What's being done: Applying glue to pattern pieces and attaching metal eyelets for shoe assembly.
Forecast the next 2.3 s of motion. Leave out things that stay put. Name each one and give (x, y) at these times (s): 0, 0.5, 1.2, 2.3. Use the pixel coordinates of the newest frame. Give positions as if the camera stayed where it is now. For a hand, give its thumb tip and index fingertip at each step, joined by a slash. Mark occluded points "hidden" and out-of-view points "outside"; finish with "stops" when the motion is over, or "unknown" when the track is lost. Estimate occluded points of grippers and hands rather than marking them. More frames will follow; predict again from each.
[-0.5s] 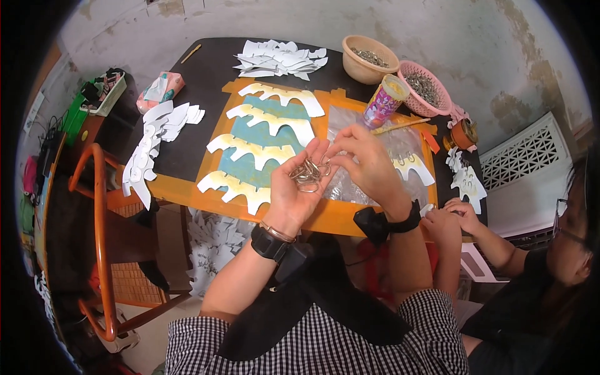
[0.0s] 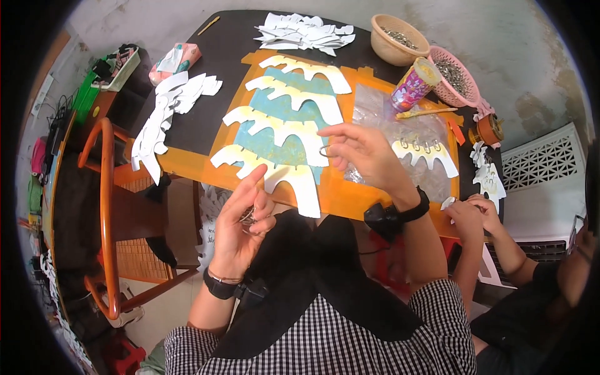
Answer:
single metal eyelet ring: (324, 151) (309, 157) (298, 170) (297, 169)
left hand: (252, 190)/(262, 168) (283, 209)/(292, 197) (286, 219)/(299, 200) (287, 212)/(297, 197)
right hand: (334, 148)/(327, 147) (314, 155)/(306, 147) (300, 164)/(301, 160) (298, 163)/(302, 160)

